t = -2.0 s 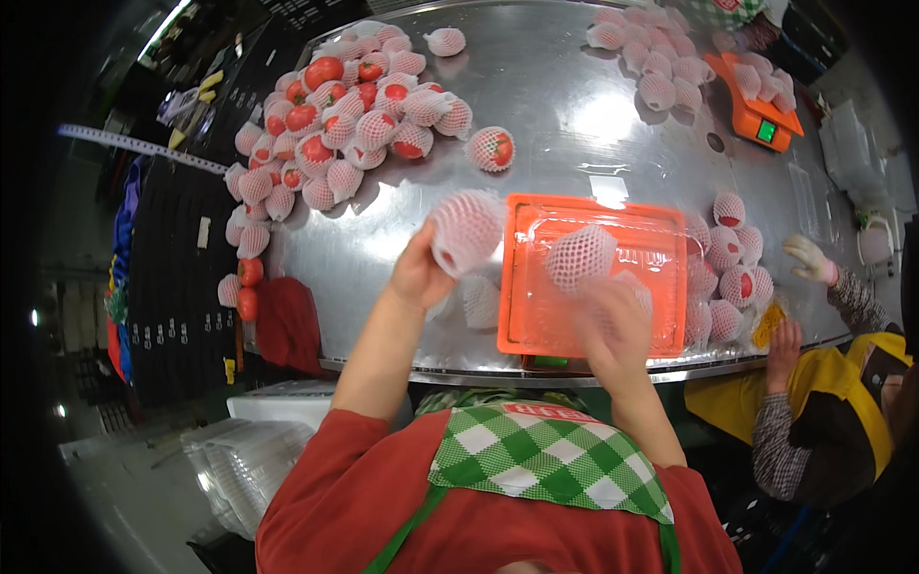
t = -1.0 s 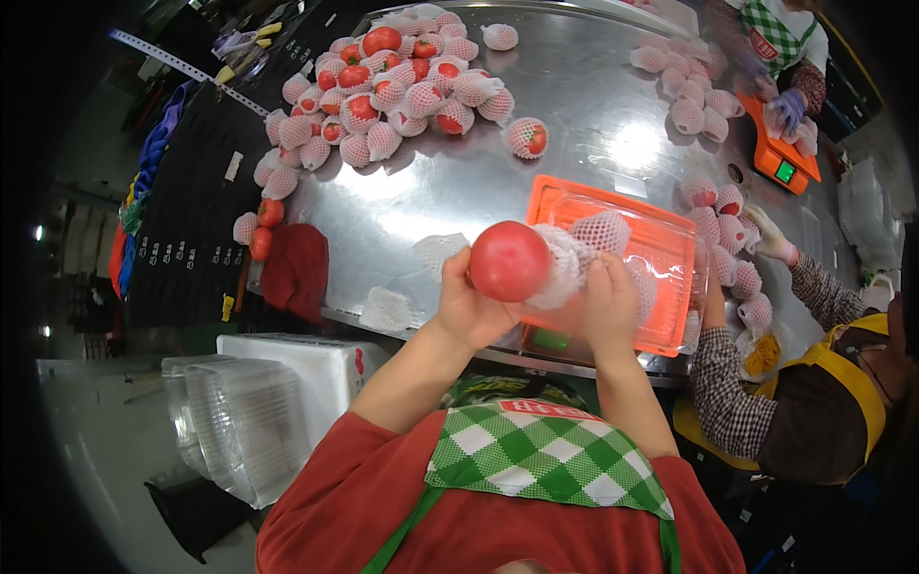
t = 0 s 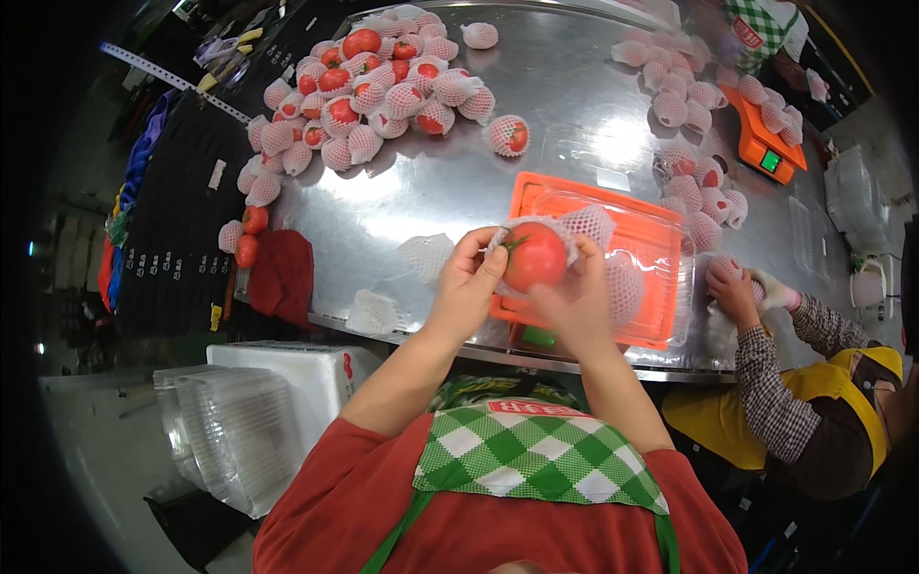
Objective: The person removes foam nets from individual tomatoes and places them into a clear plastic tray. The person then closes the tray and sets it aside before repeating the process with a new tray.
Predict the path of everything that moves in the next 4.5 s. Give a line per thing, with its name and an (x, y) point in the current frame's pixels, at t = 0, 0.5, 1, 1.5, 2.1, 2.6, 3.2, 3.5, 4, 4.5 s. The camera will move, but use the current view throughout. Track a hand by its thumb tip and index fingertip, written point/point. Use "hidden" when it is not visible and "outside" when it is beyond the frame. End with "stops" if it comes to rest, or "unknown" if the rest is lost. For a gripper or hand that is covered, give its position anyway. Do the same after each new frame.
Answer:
tomato in white foam net: (534, 257) (561, 261) (558, 269) (561, 266) (643, 269) (651, 249) stops
tomato in white foam net: (402, 100) (402, 100) (402, 100) (402, 100) (402, 100) (402, 100) (407, 96) (450, 138) (513, 237) (466, 251)
left hand: (504, 248)/(506, 236) (508, 250)/(516, 255) (529, 274)/(515, 283) (520, 277)/(518, 268) (585, 343)/(605, 315) (406, 177)/(397, 160) (414, 114)/(397, 85) (458, 182)/(430, 125) (522, 272)/(504, 209) (421, 232)/(502, 224)
right hand: (532, 287)/(560, 235) (601, 272)/(567, 231) (571, 291)/(572, 236) (546, 319)/(587, 255) (630, 301)/(675, 251) (663, 281)/(667, 236) (686, 294)/(694, 272) (640, 267)/(646, 238) (561, 235)/(559, 213) (581, 240)/(558, 235)

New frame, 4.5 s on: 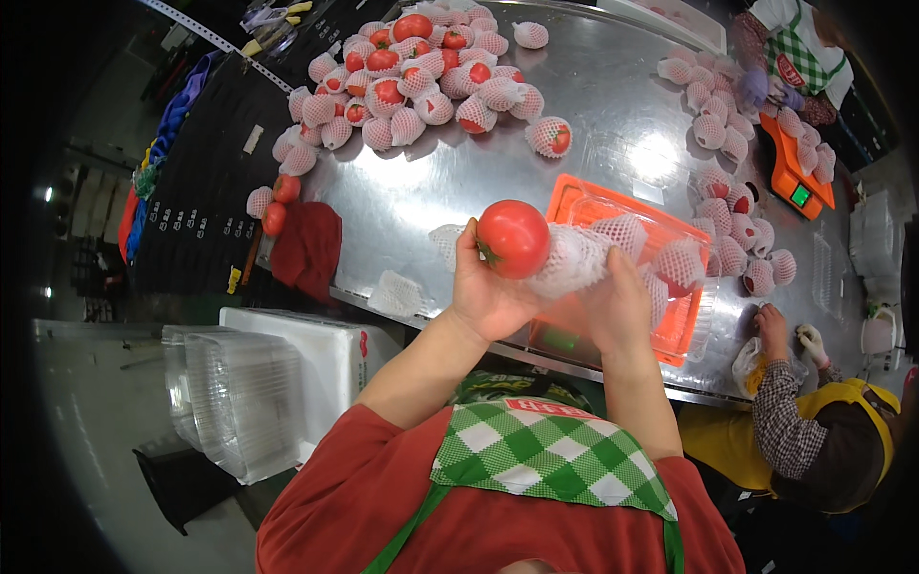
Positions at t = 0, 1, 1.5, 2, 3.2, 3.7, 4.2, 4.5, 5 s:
tomato in white foam net: (513, 240) (550, 261) (549, 264) (566, 271) (577, 283) (581, 265) (593, 287) stops
left hand: (465, 216)/(545, 219) (514, 228)/(528, 236) (519, 232)/(532, 241) (517, 234)/(532, 242) (556, 263)/(560, 253) (563, 331)/(570, 327) (585, 321)/(591, 296) (452, 146)/(436, 124) (428, 146)/(405, 123)
right hand: (617, 245)/(596, 237) (536, 292)/(578, 227) (531, 291)/(579, 230) (556, 304)/(584, 232) (560, 319)/(598, 257) (573, 303)/(616, 261) (615, 325)/(625, 286) (635, 326)/(641, 306) (642, 315)/(648, 297)

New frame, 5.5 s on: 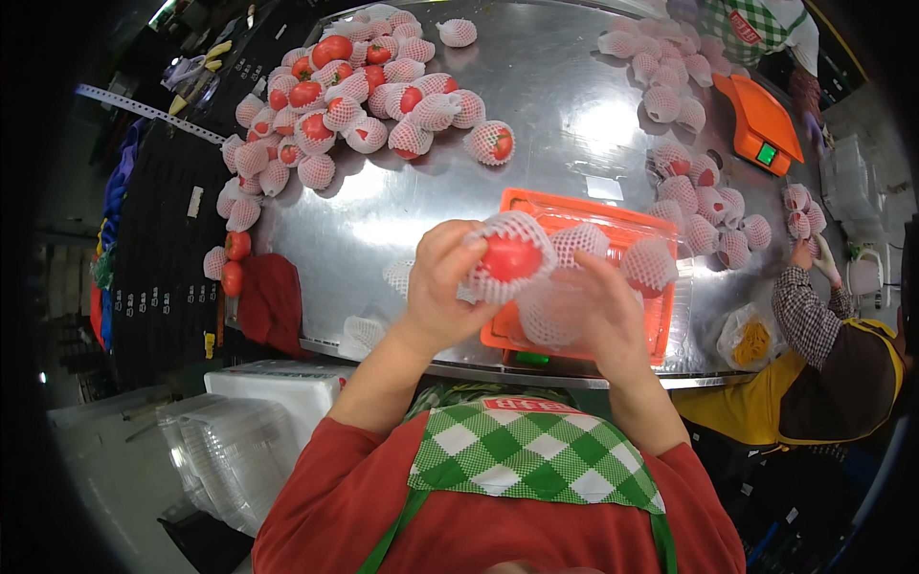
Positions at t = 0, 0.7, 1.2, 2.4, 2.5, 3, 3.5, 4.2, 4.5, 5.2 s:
tomato in white foam net: (508, 257) (486, 293) (514, 352) (548, 309) (542, 312) (516, 305) (618, 328) (659, 318) stops
left hand: (498, 288)/(483, 243) (428, 278)/(500, 266) (507, 380)/(519, 312) (502, 320)/(505, 288) (520, 331)/(516, 282) (478, 317)/(509, 281) (614, 377)/(613, 293) (453, 268)/(443, 243) (464, 278)/(458, 258) (446, 267)/(438, 246)
right hand: (582, 311)/(576, 261) (600, 287)/(580, 283) (598, 335)/(591, 320) (530, 345)/(574, 281) (524, 347)/(568, 284) (532, 345)/(555, 306) (666, 400)/(682, 346) (746, 330)/(753, 311) (710, 327)/(713, 314) (718, 323)/(720, 313)

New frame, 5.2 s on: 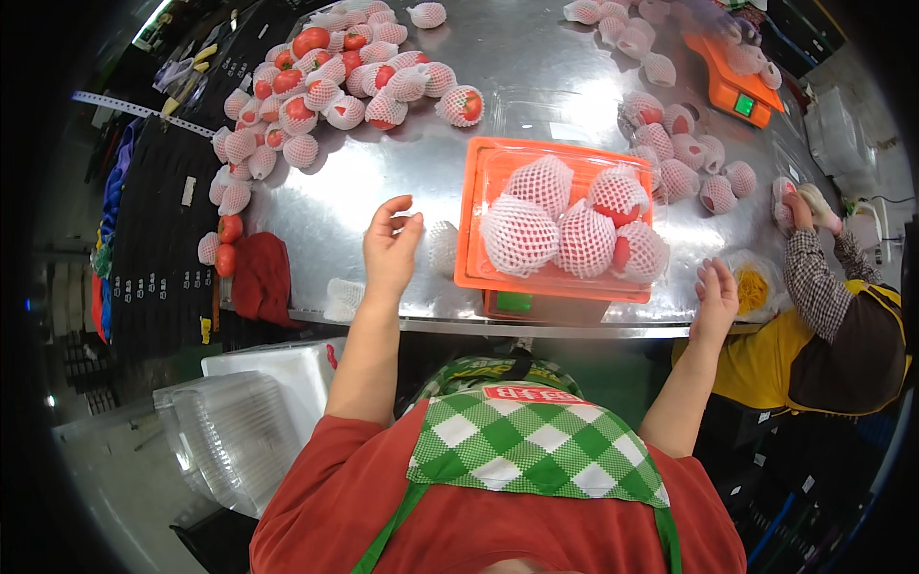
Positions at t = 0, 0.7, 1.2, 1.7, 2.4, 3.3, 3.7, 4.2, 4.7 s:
left hand: (419, 218)/(411, 200) (415, 224)/(412, 214) (494, 251)/(484, 227) (503, 258)/(492, 236) (384, 260)/(384, 252) (397, 266)/(400, 256) (459, 250)/(463, 237) (503, 274)/(494, 242) (520, 284)/(525, 264)
right hand: (710, 267)/(712, 258) (683, 157)/(654, 162) (676, 177)/(665, 170) (616, 265)/(623, 228) (655, 116)/(643, 131) (686, 90)/(657, 91) (636, 276)/(639, 256) (679, 242)/(680, 216) (670, 248)/(676, 226)

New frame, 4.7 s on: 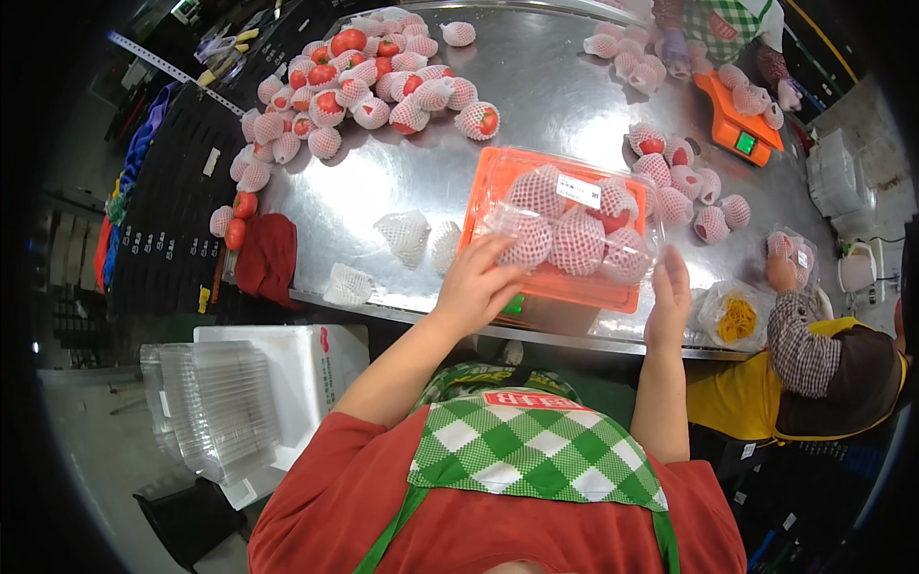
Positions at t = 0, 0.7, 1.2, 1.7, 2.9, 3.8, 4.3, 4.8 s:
clear plastic clamshell tray: (567, 225) (564, 231) (562, 224) (549, 222) (565, 213) stops
left hand: (515, 285)/(522, 264) (483, 259)/(485, 264) (471, 240)/(476, 247) (455, 236)/(462, 246) (526, 264)/(523, 233) (529, 227)/(540, 212) (538, 238)/(549, 230) (557, 243)/(584, 234)
right hand: (662, 264)/(669, 245) (646, 283)/(641, 287) (645, 278)/(634, 282) (631, 276)/(620, 284) (633, 274)/(648, 263) (610, 274)/(624, 271) (611, 271)/(629, 269) (613, 267)/(637, 260)

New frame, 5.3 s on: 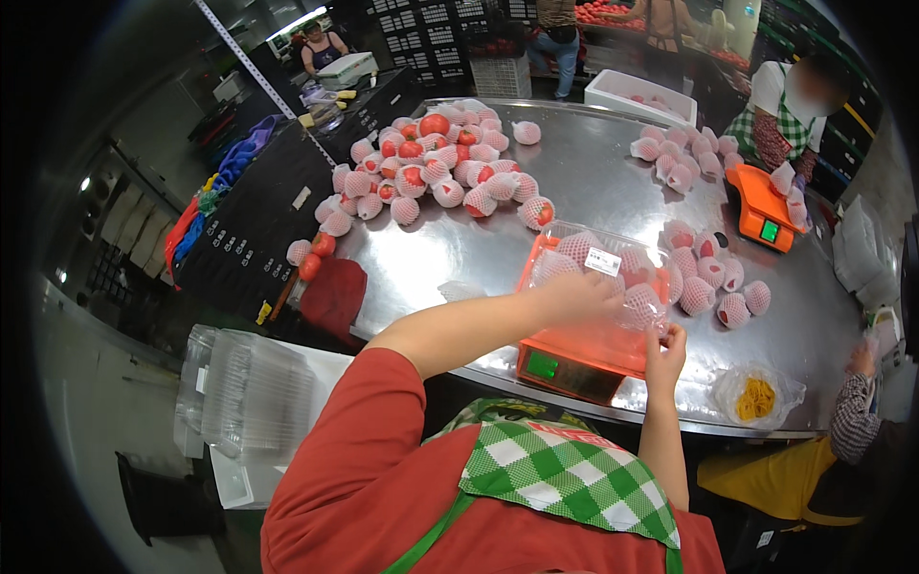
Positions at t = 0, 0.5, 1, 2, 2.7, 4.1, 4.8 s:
tomato in white foam net: (633, 265) (633, 265) (633, 265) (633, 265) (633, 265) (605, 275) (618, 271)
tomato in white foam net: (554, 273) (554, 273) (554, 273) (554, 273) (554, 273) (552, 310) (546, 318)
clear plastic clamshell tray: (596, 283) (595, 285) (597, 284) (605, 292) (593, 295) stops
left hand: (596, 308)/(615, 297) (602, 314)/(617, 299) (624, 320)/(633, 306) (620, 264)/(630, 232) (543, 164)/(549, 143) (559, 329)/(555, 296) (574, 296)/(563, 259)
right hand: (648, 327)/(660, 327) (613, 354)/(626, 324) (608, 355)/(629, 324) (609, 356)/(620, 341) (619, 361)/(624, 348) (587, 295)/(576, 261) (605, 291)/(633, 262)

